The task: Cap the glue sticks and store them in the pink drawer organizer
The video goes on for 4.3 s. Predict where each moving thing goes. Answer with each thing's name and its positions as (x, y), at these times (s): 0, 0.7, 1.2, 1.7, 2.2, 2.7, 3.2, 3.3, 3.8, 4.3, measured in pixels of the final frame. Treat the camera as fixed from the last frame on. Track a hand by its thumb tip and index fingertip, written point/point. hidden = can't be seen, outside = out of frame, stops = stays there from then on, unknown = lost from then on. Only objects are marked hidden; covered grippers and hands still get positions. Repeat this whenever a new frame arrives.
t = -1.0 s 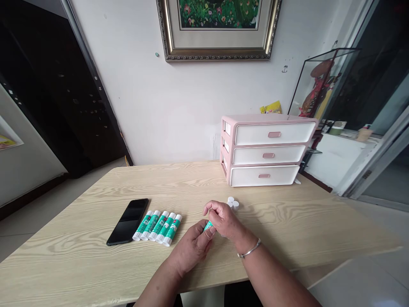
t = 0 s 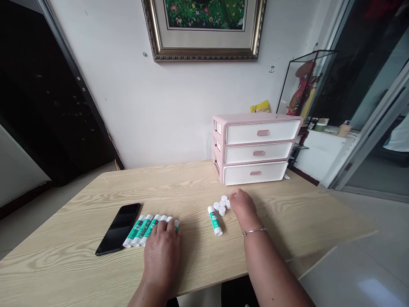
green and white glue stick: (176, 228) (176, 237) (176, 237) (176, 237) (176, 237) (176, 237) (179, 230) (177, 229) (173, 230) (178, 233)
green and white glue stick: (215, 221) (210, 218) (201, 218) (205, 224) (203, 227) (197, 232) (188, 230) (185, 230) (182, 230) (187, 231)
left hand: (177, 228)/(176, 222) (213, 221)/(205, 220) (201, 223)/(200, 216) (211, 224)/(209, 226) (210, 228)/(211, 236) (195, 236)/(196, 227) (183, 237)/(183, 229) (182, 235)/(182, 229) (176, 241)/(178, 238) (168, 252)/(168, 259)
right hand: (232, 196)/(231, 196) (221, 192)/(218, 192) (206, 200)/(205, 205) (205, 209)/(197, 210) (206, 211)/(199, 214) (240, 186)/(242, 185) (234, 196)/(233, 198) (233, 196)/(232, 198) (235, 193)/(235, 192) (210, 234)/(209, 234)

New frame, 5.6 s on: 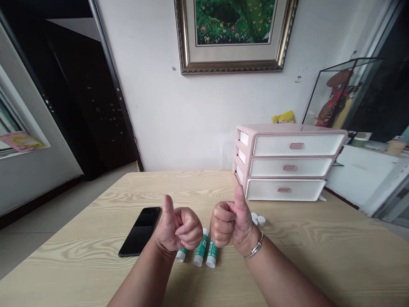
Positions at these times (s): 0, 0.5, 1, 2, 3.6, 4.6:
left hand: (166, 193)/(176, 232) (169, 193)/(176, 228) (169, 196)/(178, 230) (167, 205)/(179, 242) (168, 202)/(180, 237) (210, 226)/(204, 238)
right hand: (237, 183)/(234, 217) (251, 185)/(239, 216) (244, 185)/(235, 215) (248, 195)/(236, 228) (247, 194)/(234, 225) (246, 203)/(252, 217)

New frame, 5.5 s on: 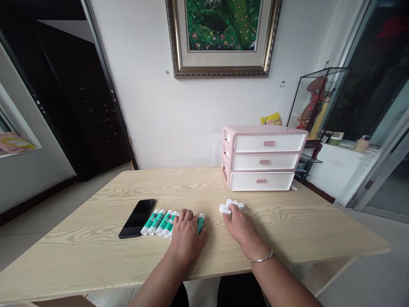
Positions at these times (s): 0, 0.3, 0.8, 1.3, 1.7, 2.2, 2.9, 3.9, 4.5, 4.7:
green and white glue stick: (200, 224) (201, 224) (202, 220) (203, 223) (203, 225) (204, 225) (203, 226) (181, 231) stops
white glue stick cap: (228, 211) (228, 211) (227, 215) (219, 212) (215, 215) (213, 217) (209, 221) (180, 221) (179, 223) (178, 224)
left hand: (203, 227)/(201, 223) (201, 226)/(201, 223) (204, 225)/(204, 217) (204, 228)/(206, 221) (204, 229)/(206, 223) (206, 228)/(208, 223) (207, 229)/(210, 229) (180, 210)/(187, 234) (181, 215)/(185, 234) (180, 216)/(185, 234)
right hand: (226, 213)/(228, 210) (227, 212)/(229, 209) (224, 215)/(226, 214) (222, 212)/(218, 208) (218, 215)/(214, 210) (216, 218)/(211, 211) (213, 226)/(207, 213) (213, 220)/(211, 224) (213, 221)/(213, 228) (213, 221)/(213, 228)

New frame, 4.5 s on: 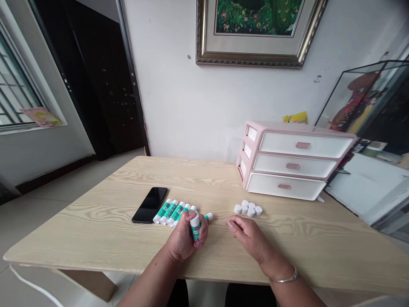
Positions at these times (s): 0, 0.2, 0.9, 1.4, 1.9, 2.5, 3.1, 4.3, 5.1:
green and white glue stick: (206, 218) (206, 218) (206, 218) (206, 218) (206, 218) (207, 221) (212, 221) (219, 221) (219, 223)
green and white glue stick: (195, 229) (194, 229) (198, 227) (220, 224) (228, 213) (226, 207) stops
white glue stick cap: (195, 220) (193, 220) (200, 216) (222, 210) (227, 201) (222, 200) stops
left hand: (197, 211)/(201, 232) (196, 212)/(200, 232) (199, 204)/(206, 224) (216, 216)/(225, 211) (215, 220)/(215, 224) (206, 220)/(208, 221) (206, 224)/(206, 222) (216, 223)/(216, 217) (216, 223)/(217, 220)
right hand: (229, 222)/(227, 229) (229, 222)/(227, 229) (228, 221)/(227, 230) (220, 221)/(220, 230) (224, 209)/(225, 215) (223, 207)/(227, 208) (240, 208)/(238, 206) (237, 214)/(231, 209) (234, 205)/(228, 199)

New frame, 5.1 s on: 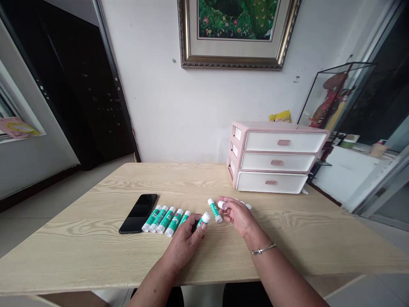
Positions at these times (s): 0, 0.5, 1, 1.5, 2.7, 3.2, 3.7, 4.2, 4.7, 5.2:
green and white glue stick: (201, 225) (200, 225) (196, 224) (198, 224) (186, 233) (182, 235) (186, 227) (197, 221) (205, 213) (204, 210)
white glue stick cap: (222, 205) (205, 210) (205, 211) (205, 214) (191, 220) (185, 224) (189, 213) (199, 209) (201, 203) (199, 202)
left hand: (206, 224)/(207, 221) (207, 224)/(210, 222) (205, 222)/(210, 219) (205, 225)/(208, 220) (191, 214)/(194, 235) (188, 217)/(191, 237) (188, 212)/(195, 227) (198, 219)/(205, 211) (194, 218)/(195, 220) (192, 219)/(194, 226)
right hand: (223, 205)/(218, 199) (208, 210)/(201, 206) (210, 208)/(207, 204) (212, 212)/(208, 207) (207, 220)/(204, 218) (206, 222)/(203, 223) (201, 224)/(197, 225) (195, 225)/(195, 227) (204, 214)/(208, 207) (206, 212)/(209, 211)

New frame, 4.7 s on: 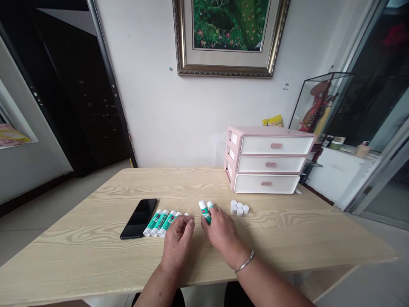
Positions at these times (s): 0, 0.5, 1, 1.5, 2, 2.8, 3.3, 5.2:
green and white glue stick: (185, 217) (185, 217) (185, 217) (190, 221) (194, 223) (200, 216) (198, 217) (188, 221)
white glue stick cap: (234, 209) (234, 209) (233, 208) (231, 208) (230, 208) (206, 208) (203, 213) (191, 210)
left hand: (195, 219)/(196, 222) (193, 221)/(195, 227) (186, 218)/(188, 222) (186, 226)/(185, 222) (190, 226)/(187, 227) (201, 224)/(201, 221) (201, 223)/(203, 217) (185, 213)/(193, 218)
right hand: (204, 216)/(208, 209) (205, 214)/(209, 213) (220, 205)/(221, 206) (234, 208)/(231, 205) (231, 209)/(228, 209) (209, 208)/(207, 203) (205, 214)/(203, 209) (205, 212)/(203, 216)

